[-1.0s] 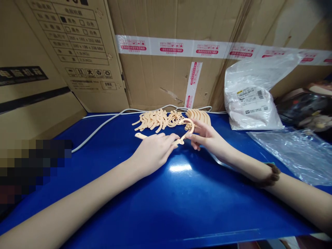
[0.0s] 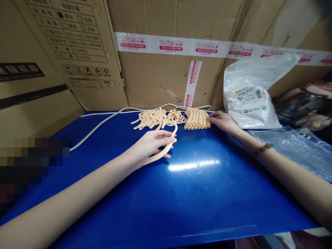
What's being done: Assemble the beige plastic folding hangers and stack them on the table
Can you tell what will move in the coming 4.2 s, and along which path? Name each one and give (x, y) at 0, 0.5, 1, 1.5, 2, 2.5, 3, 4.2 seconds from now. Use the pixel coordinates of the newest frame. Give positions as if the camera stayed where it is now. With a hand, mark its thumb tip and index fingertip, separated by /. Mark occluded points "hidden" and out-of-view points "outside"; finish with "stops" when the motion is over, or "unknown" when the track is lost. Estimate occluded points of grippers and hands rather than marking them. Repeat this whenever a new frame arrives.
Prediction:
curved beige hanger arm: (208, 118) (217, 108) (182, 129) (177, 141) (178, 141) (177, 142) (177, 144) (176, 148)
left hand: (176, 138)/(178, 138) (175, 138)/(176, 137) (171, 135)/(172, 132) (171, 134)/(174, 131) (173, 132)/(176, 132) (173, 134)/(177, 136) (175, 137)/(179, 140) (176, 141)/(176, 143)
right hand: (207, 118)/(209, 117) (215, 111)/(216, 108) (186, 128)/(186, 137) (179, 148)/(177, 145) (183, 147)/(176, 144) (182, 147)/(174, 142) (181, 149)/(178, 146) (177, 151)/(176, 154)

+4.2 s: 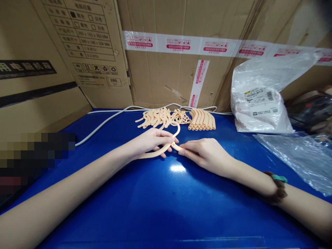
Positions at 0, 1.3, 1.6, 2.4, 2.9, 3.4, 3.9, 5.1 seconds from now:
beige hanger body with hook: (168, 145) (168, 145) (168, 146) (170, 145) (169, 144) (170, 144) (185, 149) (196, 151)
curved beige hanger arm: (179, 149) (179, 148) (180, 148) (189, 145) (186, 133) (186, 128) (192, 128) (187, 136)
left hand: (179, 141)/(179, 144) (178, 139)/(179, 144) (175, 139)/(180, 144) (185, 152)/(170, 153) (182, 150)/(168, 152) (182, 149)/(173, 152) (184, 159)/(181, 156) (163, 128)/(158, 128)
right hand: (180, 152)/(179, 155) (179, 151)/(181, 155) (180, 150)/(183, 156) (183, 152)/(190, 142) (189, 136)/(190, 130) (186, 142)/(181, 137) (191, 136)/(193, 138) (203, 140)/(193, 138)

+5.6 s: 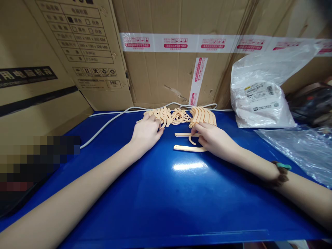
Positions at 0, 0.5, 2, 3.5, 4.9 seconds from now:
beige hanger body with hook: (197, 149) (197, 148) (195, 145) (196, 135) (195, 140)
curved beige hanger arm: (188, 135) (188, 135) (196, 133) (199, 118) (196, 123)
small beige hanger extension: (153, 122) (156, 119) (167, 128) (176, 136) (172, 143)
left hand: (163, 127)/(158, 129) (159, 119)/(156, 122) (175, 128)/(164, 135) (179, 138)/(170, 147) (177, 145)/(166, 145)
right hand: (203, 137)/(194, 136) (195, 129)/(193, 117) (182, 155)/(182, 152) (188, 142)/(184, 138) (187, 147)/(184, 146)

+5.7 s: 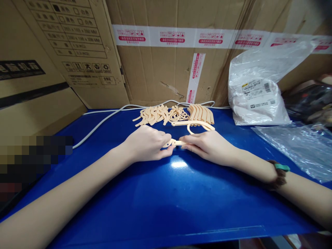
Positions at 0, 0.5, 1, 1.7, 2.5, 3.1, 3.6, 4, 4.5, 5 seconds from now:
beige hanger body with hook: (192, 138) (192, 138) (190, 141) (191, 139) (189, 135) (190, 142) (189, 142) (189, 141) (190, 141) (187, 146)
curved beige hanger arm: (193, 122) (192, 121) (191, 120) (191, 120) (186, 121) (189, 115) (192, 112) (194, 112) (193, 113) (188, 123)
small beige hanger extension: (168, 144) (166, 144) (166, 148) (166, 146) (161, 137) (166, 137) (173, 129) (177, 129) (174, 138) (171, 139)
left hand: (172, 146)/(160, 146) (174, 144)/(160, 146) (171, 150)/(160, 151) (171, 144)/(161, 147) (164, 138)/(154, 142) (162, 140)/(165, 142) (160, 137)/(168, 139) (172, 144)/(168, 142) (169, 141)/(168, 142) (168, 142)/(169, 141)
right hand: (183, 147)/(180, 146) (184, 145)/(180, 144) (185, 149)/(178, 148) (185, 147)/(179, 143) (193, 126)/(188, 127) (195, 125)/(190, 123) (196, 123)/(191, 121) (195, 124)/(192, 122) (194, 126)/(192, 123) (188, 135)/(189, 136)

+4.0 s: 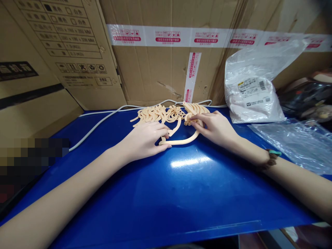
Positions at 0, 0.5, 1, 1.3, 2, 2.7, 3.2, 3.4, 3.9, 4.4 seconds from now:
beige hanger body with hook: (187, 140) (187, 141) (184, 145) (176, 151) (163, 143) (159, 141) (156, 142) stops
curved beige hanger arm: (191, 111) (190, 112) (185, 123) (181, 133) (170, 154) stops
small beige hanger extension: (175, 129) (172, 138) stops
small beige hanger extension: hidden hidden hidden hidden hidden hidden (146, 120) (146, 121) (147, 120) (160, 115)
left hand: (170, 144)/(166, 141) (167, 141)/(166, 142) (166, 142)/(167, 141) (166, 138)/(167, 136) (165, 144)/(169, 139) (165, 136)/(165, 136) (153, 126)/(145, 124) (152, 125)/(145, 128) (147, 122)/(144, 123) (156, 115)/(152, 119)
right hand: (192, 123)/(190, 121) (192, 125)/(189, 122) (186, 134)/(187, 135) (179, 150)/(186, 149) (176, 153)/(179, 145) (179, 155)/(183, 151) (179, 156)/(183, 152) (179, 156)/(182, 152) (178, 156)/(182, 152) (182, 135)/(182, 137)

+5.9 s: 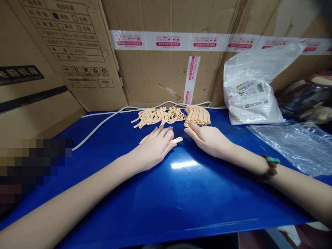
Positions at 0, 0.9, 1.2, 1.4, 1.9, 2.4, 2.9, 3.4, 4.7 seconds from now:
small beige hanger extension: (188, 127) (185, 138) (185, 136) (185, 136) (185, 138) (184, 139) (185, 138) stops
left hand: (176, 143)/(173, 142) (178, 143)/(176, 142) (177, 141)/(177, 140) (176, 141)/(177, 140) (177, 142)/(180, 138) (177, 142)/(181, 138) (177, 141)/(181, 138) (178, 142)/(182, 137) (177, 140)/(180, 140)
right hand: (186, 130)/(189, 134) (180, 142)/(185, 143) (181, 139)/(186, 143) (180, 139)/(186, 143) (180, 141)/(187, 142) (181, 143)/(188, 142) (179, 140)/(183, 145) (179, 142)/(184, 144) (180, 139)/(182, 147)

